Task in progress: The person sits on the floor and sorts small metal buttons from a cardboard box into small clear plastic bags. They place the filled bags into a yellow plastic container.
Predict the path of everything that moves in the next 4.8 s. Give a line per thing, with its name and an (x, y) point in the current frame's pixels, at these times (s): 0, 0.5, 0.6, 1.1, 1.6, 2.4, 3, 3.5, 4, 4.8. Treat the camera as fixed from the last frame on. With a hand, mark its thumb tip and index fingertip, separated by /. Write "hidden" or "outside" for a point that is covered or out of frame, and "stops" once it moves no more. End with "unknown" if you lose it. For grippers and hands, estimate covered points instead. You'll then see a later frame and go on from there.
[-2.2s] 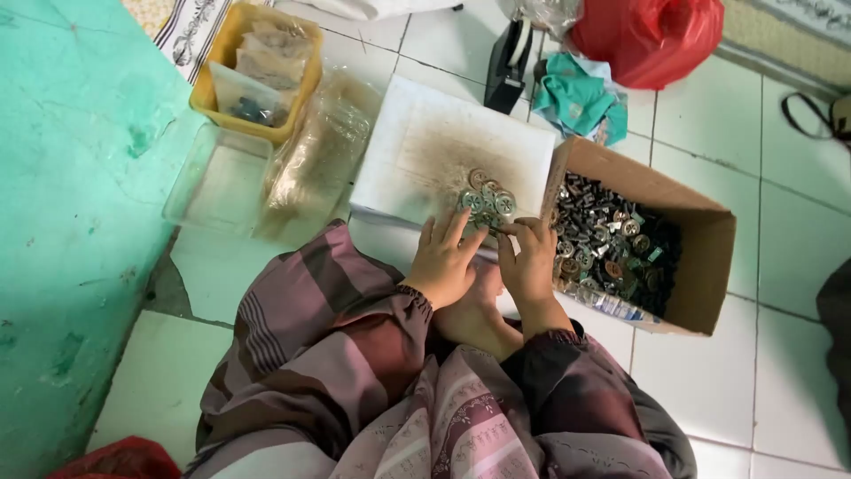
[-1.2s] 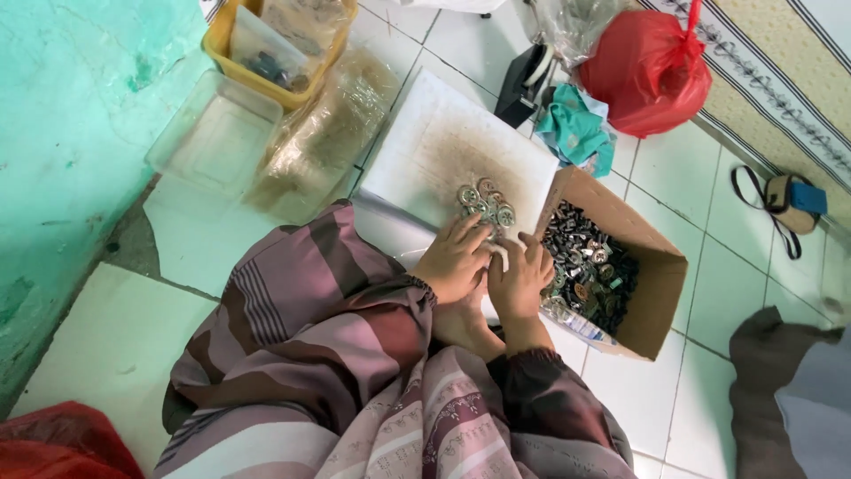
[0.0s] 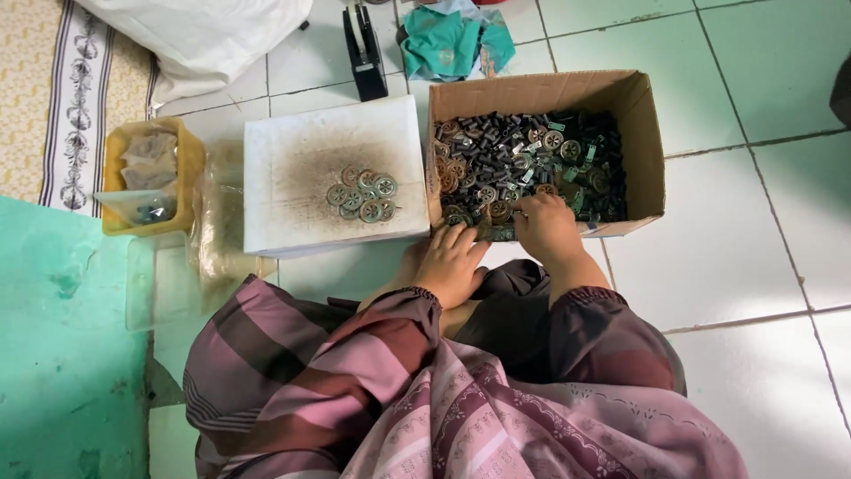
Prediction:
left hand: (483, 267)/(483, 247) (483, 267)/(477, 245) (482, 266)/(476, 246) (472, 264)/(470, 250) (375, 326)/(380, 306) (334, 245)/(333, 215) (289, 284)/(283, 266) (202, 262)/(194, 244) (212, 264)/(208, 249) (185, 289)/(191, 298)
right hand: (516, 215)/(516, 207) (461, 225)/(459, 209) (460, 223)/(459, 213) (481, 216)/(483, 210) (454, 229)/(457, 221) (369, 199)/(372, 193) (305, 281)/(296, 271) (245, 272)/(240, 259) (255, 268)/(260, 266) (324, 286)/(338, 270)

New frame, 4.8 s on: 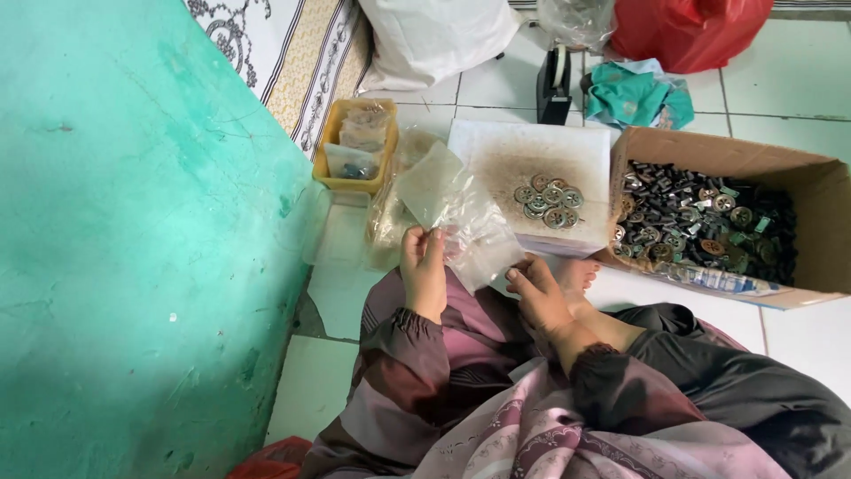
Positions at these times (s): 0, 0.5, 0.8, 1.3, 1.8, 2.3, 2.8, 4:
small clear plastic bag: (460, 217) (548, 280) (583, 312) (565, 302) (549, 279) (515, 291) (532, 272) (521, 239)
round silver metal button: (555, 217) (555, 217) (555, 217) (555, 217) (555, 217) (554, 219) (575, 202) hidden
left hand: (437, 229)/(434, 239) (517, 284)/(493, 257) (607, 367)/(599, 354) (538, 305)/(552, 316) (526, 282)/(539, 280) (485, 301)/(503, 285) (505, 280)/(525, 269) (495, 244)/(518, 222)
right hand: (510, 268)/(515, 259) (578, 303)/(583, 314) (593, 329)/(606, 346) (554, 320)/(585, 338) (552, 300)/(572, 311) (552, 228)/(563, 206) (569, 232)/(574, 233) (561, 231)/(577, 221)

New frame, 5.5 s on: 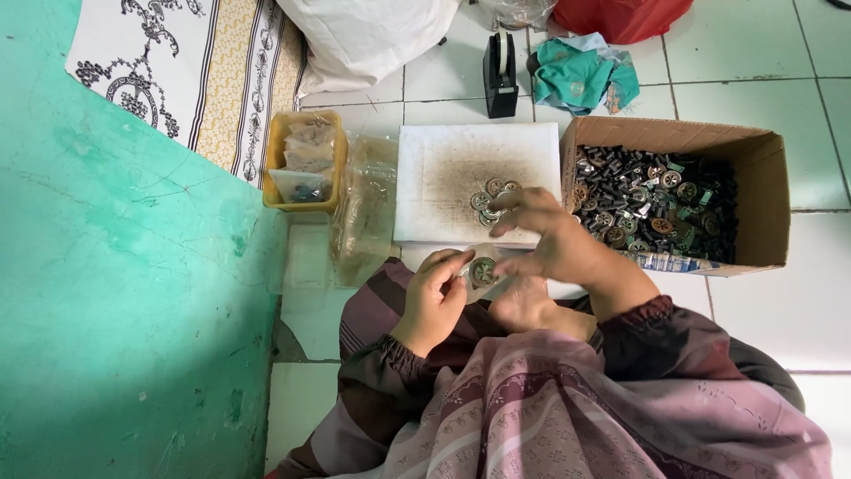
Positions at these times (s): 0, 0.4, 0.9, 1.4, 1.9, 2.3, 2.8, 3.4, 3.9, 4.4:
small clear plastic bag: (481, 273) (470, 265) (460, 260) (446, 256) (453, 263) (444, 250) (435, 260) (430, 224) (448, 227) (449, 243)
round silver metal button: (483, 271) (466, 264) (456, 258) hidden hidden hidden hidden hidden hidden hidden
round silver metal button: (480, 201) (480, 201) (480, 201) (480, 201) (480, 201) (480, 201) (481, 206) (487, 178) hidden hidden
left hand: (459, 277)/(472, 252) (443, 265)/(460, 238) (438, 266)/(446, 237) (427, 260)/(436, 233) (435, 252)/(447, 227) (419, 266)/(430, 234) (410, 273)/(423, 242) (405, 224)/(423, 197) (421, 231)/(442, 202) (419, 251)/(437, 225)
right hand: (493, 269)/(493, 237) (522, 202)/(532, 191) (526, 206)/(541, 197) (525, 211)/(533, 203) (454, 245)/(446, 240) (500, 220)/(506, 208) (478, 220)/(486, 202) (503, 179)/(498, 174) (498, 184)/(489, 168) (483, 223)/(505, 209)

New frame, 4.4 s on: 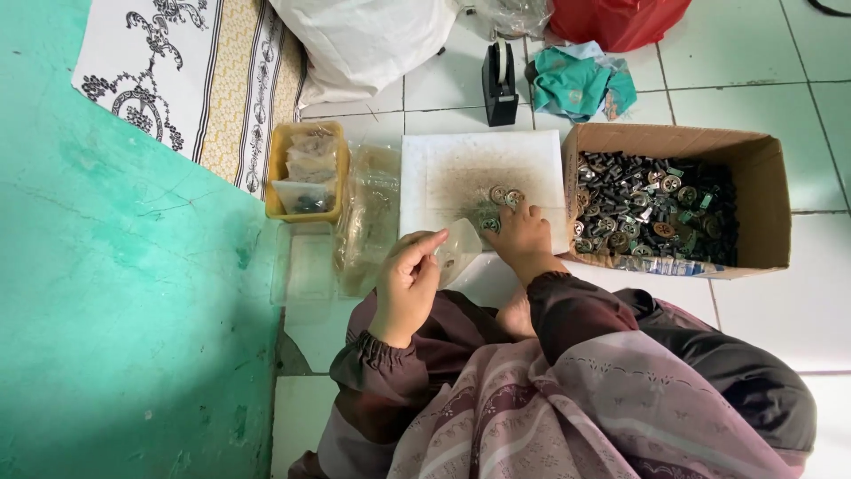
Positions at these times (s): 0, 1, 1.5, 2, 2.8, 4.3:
small clear plastic bag: (457, 250) (460, 255) (459, 258) (480, 263) (538, 278) (519, 192)
round silver metal button: (513, 198) (513, 180) hidden hidden hidden hidden
round copper-toned metal button: (499, 194) (499, 194) (503, 195) (519, 204) hidden hidden
left hand: (428, 259)/(446, 232) (431, 259)/(446, 228) (431, 264)/(447, 234) (455, 266)/(472, 239) (531, 279)/(516, 214) (507, 209)/(507, 215)
right hand: (485, 230)/(507, 215) (501, 183)/(501, 172) (512, 209)/(502, 203) (527, 212)/(535, 203) (544, 278)/(553, 272) (549, 213)/(551, 210)

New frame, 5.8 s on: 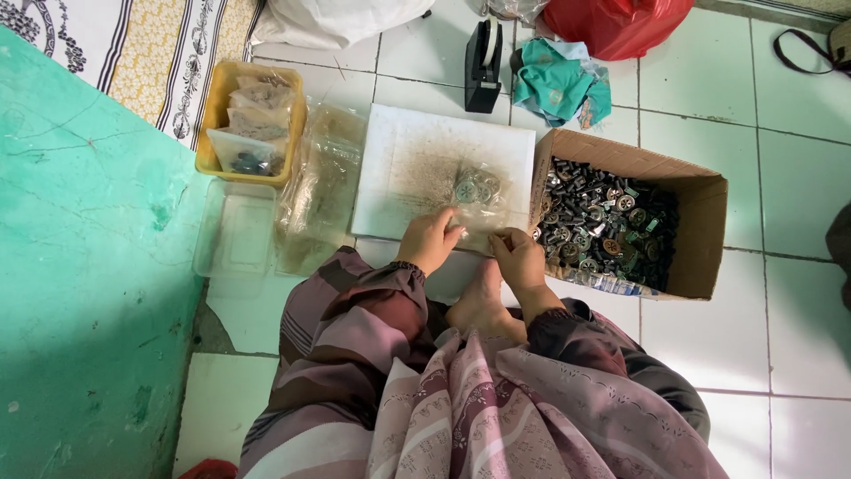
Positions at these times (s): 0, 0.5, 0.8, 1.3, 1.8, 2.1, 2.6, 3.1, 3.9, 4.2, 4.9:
small clear plastic bag: (477, 202) (474, 197) (474, 198) (477, 209) (478, 206) (475, 206) (479, 200) (480, 197) (480, 187) (475, 182) (475, 191)
left hand: (460, 227)/(456, 214) (460, 245)/(458, 242) (462, 239)/(459, 235) (464, 247)/(463, 244) (463, 229)/(460, 226) (462, 237)/(458, 240) (469, 219)/(466, 210) (468, 210)/(461, 215) (469, 211)/(467, 206) (455, 204)/(461, 200) (467, 211)/(463, 207)
right hand: (492, 241)/(495, 236) (491, 240)/(497, 229) (483, 249)/(482, 242) (494, 254)/(494, 248) (493, 242)/(504, 232) (487, 243)/(488, 238) (501, 224)/(504, 218) (500, 214)/(510, 208) (498, 73)/(501, 72) (491, 73)/(495, 78) (489, 100)/(494, 103)

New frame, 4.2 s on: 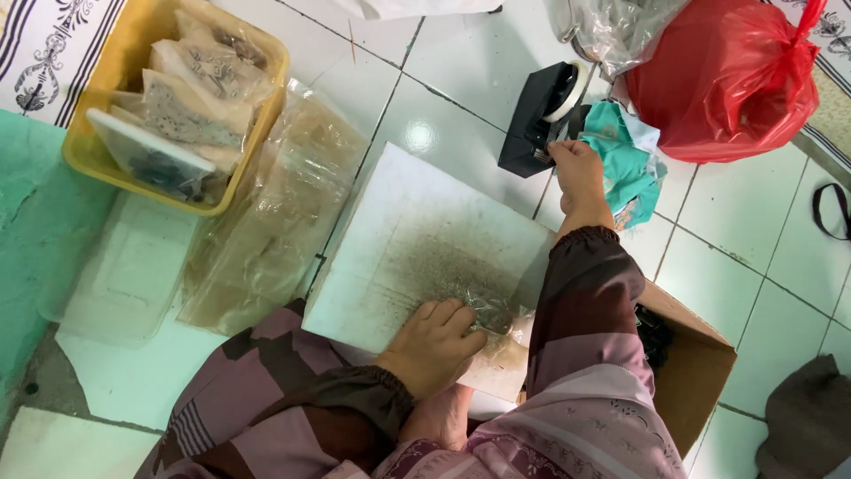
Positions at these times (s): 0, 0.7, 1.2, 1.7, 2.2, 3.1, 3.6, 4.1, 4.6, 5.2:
small clear plastic bag: (495, 323) (487, 326) (485, 321) (482, 332) (480, 344) (486, 329) (491, 330) (486, 327) (410, 267) (136, 118)
piece of clear tape: (551, 138) (542, 160) (542, 160) (550, 208) (488, 372) (500, 333) hidden hidden hidden hidden
left hand: (458, 341)/(470, 344) (468, 343)/(466, 343) (468, 342)/(466, 344) (469, 341)/(461, 344) (464, 346)/(459, 347) (467, 341)/(455, 351) (467, 353)/(463, 351) (469, 346)/(462, 340) (384, 253)/(375, 222) (163, 188)/(149, 163)
right hand: (552, 144)/(554, 153) (534, 173)/(538, 176) (535, 175)/(539, 180) (550, 213)/(559, 211) (493, 371)/(487, 372) (508, 334)/(521, 336) (479, 352)/(511, 313) (497, 344)/(505, 329) (450, 261)/(456, 259) (293, 242)/(287, 223)

